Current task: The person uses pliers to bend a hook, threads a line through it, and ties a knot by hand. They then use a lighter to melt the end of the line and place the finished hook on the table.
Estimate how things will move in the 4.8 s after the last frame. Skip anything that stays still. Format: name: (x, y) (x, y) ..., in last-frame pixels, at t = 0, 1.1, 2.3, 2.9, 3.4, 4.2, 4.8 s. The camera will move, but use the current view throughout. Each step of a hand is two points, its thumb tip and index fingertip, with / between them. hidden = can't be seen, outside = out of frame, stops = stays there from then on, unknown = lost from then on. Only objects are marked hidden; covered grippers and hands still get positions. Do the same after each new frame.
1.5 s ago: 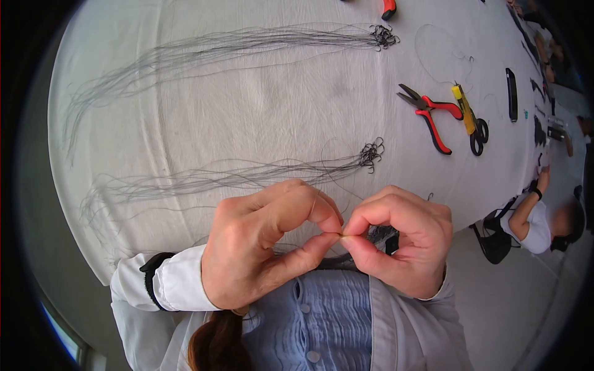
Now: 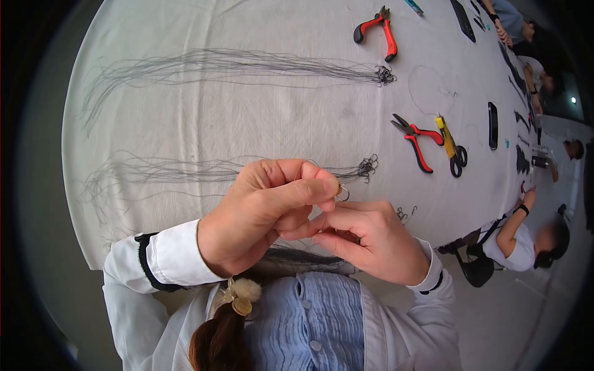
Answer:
fishing hook with thin line: (343, 193) (351, 226) (353, 214) (354, 223) (355, 224) (353, 222) (353, 215)
left hand: (328, 180)/(328, 193) (335, 219)/(331, 222) (336, 213)/(327, 211) (335, 229)/(326, 227) (336, 230)/(327, 229) (333, 227)/(326, 227) (338, 212)/(327, 214)
right hand: (320, 239)/(316, 228) (367, 221)/(367, 207) (389, 246)/(396, 227) (357, 231)/(367, 212) (365, 224)/(374, 220) (359, 222)/(367, 216) (459, 133)/(461, 132)

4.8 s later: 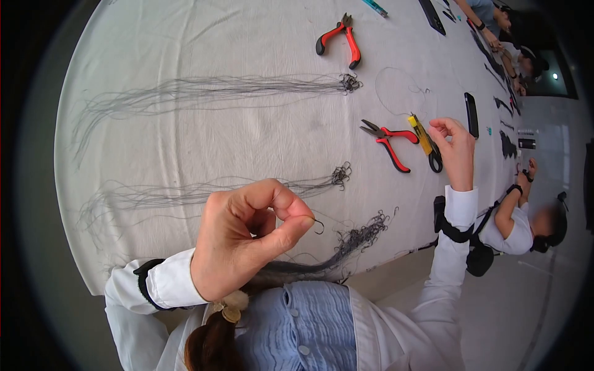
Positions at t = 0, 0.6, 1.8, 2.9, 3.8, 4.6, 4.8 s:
yellow lighter: (420, 134) (437, 151) (347, 206) (327, 221) (387, 219) (402, 216) (398, 224)
fishing hook with thin line: (319, 225) (314, 221) (309, 216) (316, 226) (320, 240) (325, 250) (324, 253)
left hand: (304, 224)/(294, 226) (299, 216)/(291, 221) (290, 205)/(284, 214) (301, 222)/(296, 229) (303, 229)/(299, 239) (307, 244)/(301, 246) (309, 245)/(298, 245)
right hand: (432, 129)/(435, 127) (436, 147)/(439, 138) (355, 174)/(338, 228) (334, 186)/(309, 231) (324, 235)/(334, 208) (331, 234)/(340, 222) (329, 241)/(335, 227)

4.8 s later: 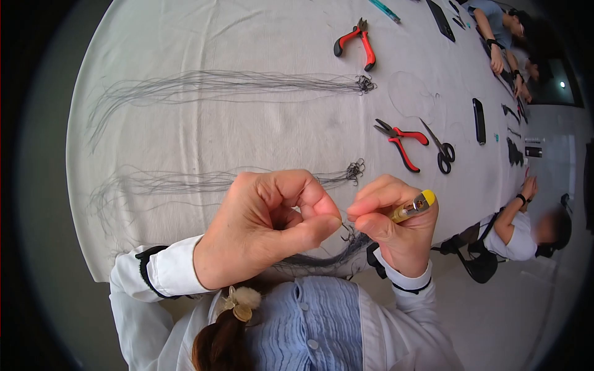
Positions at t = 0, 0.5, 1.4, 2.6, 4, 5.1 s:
yellow lighter: (412, 207) (397, 225) (403, 228) (401, 200) (386, 205) (399, 250)
fishing hook with thin line: (346, 231) (341, 222) (338, 222) (339, 214) (338, 226) (343, 222)
left hand: (332, 223)/(322, 223) (330, 222)/(320, 222) (323, 224)/(312, 224) (323, 204)/(318, 211) (325, 219)/(322, 220) (318, 234)/(317, 227)
right hand: (349, 222)/(355, 208) (341, 221)/(352, 215) (342, 220)/(349, 212) (354, 210)/(345, 209) (348, 227)/(338, 230) (352, 222)/(352, 212)

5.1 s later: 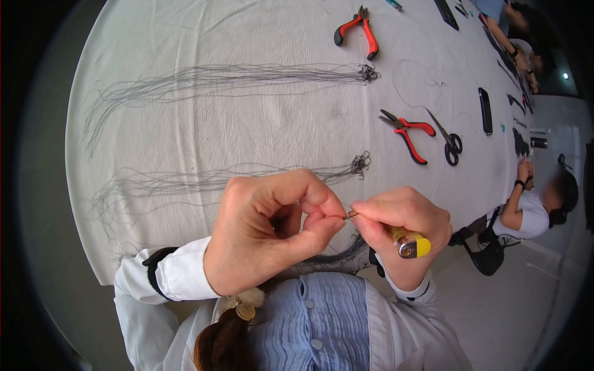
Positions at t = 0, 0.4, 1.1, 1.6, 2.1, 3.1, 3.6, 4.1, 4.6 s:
yellow lighter: (408, 243) (405, 241) (402, 247) (414, 214) (365, 186) (343, 192) (339, 195) stops
fishing hook with thin line: (351, 215) (354, 216) (353, 220) (344, 203) (323, 171) (327, 176) (327, 181) stops
left hand: (325, 228)/(324, 221) (333, 231)/(330, 226) (333, 230)/(333, 231) (333, 223)/(332, 224) (314, 187)/(315, 195) (323, 189)/(320, 199) (321, 193)/(324, 206) unknown
right hand: (360, 214)/(360, 205) (367, 211)/(357, 197) (362, 219)/(353, 199) (353, 201)/(360, 177) (391, 141)/(360, 215) (355, 157)/(321, 206) stops

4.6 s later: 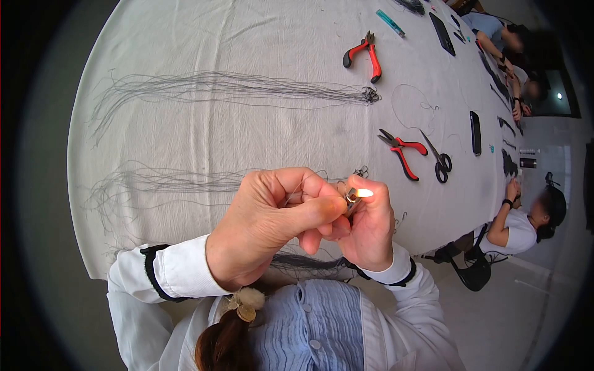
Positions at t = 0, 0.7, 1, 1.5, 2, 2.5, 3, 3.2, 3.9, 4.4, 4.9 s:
yellow lighter: (352, 201) (402, 190) (402, 194) (425, 214) (409, 242) (443, 178) (422, 115) (422, 117) (423, 123) stops
fishing hook with thin line: (342, 188) (342, 198) (339, 196) (345, 199) (348, 213) (352, 222) (356, 241) (361, 243) (405, 246) (496, 235) (405, 200)
left hand: (340, 198)/(335, 208) (336, 207)/(328, 213) (329, 205)/(319, 212) (329, 212)/(332, 216) (339, 224)/(338, 227) (343, 233)/(340, 235) (346, 253)/(344, 253) (352, 253)/(349, 256) (362, 239)/(364, 257) outside/(137, 361) unknown
right hand: (360, 171)/(328, 215) (354, 203)/(348, 199) (344, 199)/(343, 197) (363, 202)/(374, 183) (350, 219)/(357, 206) (402, 178)/(414, 156) (422, 123)/(424, 111) (426, 136)/(427, 123) (404, 243)/(415, 238) (468, 198)/(474, 195) (400, 187)/(401, 185)

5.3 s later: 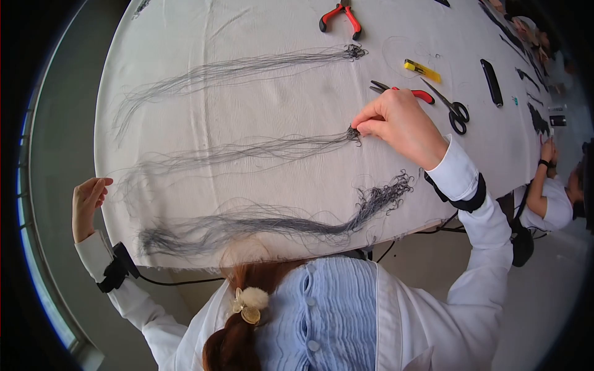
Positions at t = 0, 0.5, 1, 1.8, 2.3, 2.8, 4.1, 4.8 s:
fishing hook with thin line: hidden hidden (376, 199) (337, 202) (330, 200) (335, 203) (333, 187) (338, 188)
left hand: (101, 178)/(108, 187) (90, 176)/(91, 184) (369, 196)/(369, 218) (323, 214)/(328, 203) (315, 207)/(319, 193) (327, 205)/(326, 188) (326, 184)/(327, 170) (325, 199)/(331, 180)
right hand: (364, 127)/(358, 123) (374, 183)/(377, 175) (386, 207)/(387, 199) (360, 220)/(360, 203) (348, 210)/(351, 204) (359, 210)/(352, 205) (365, 194)/(370, 184) (345, 191)/(354, 183)

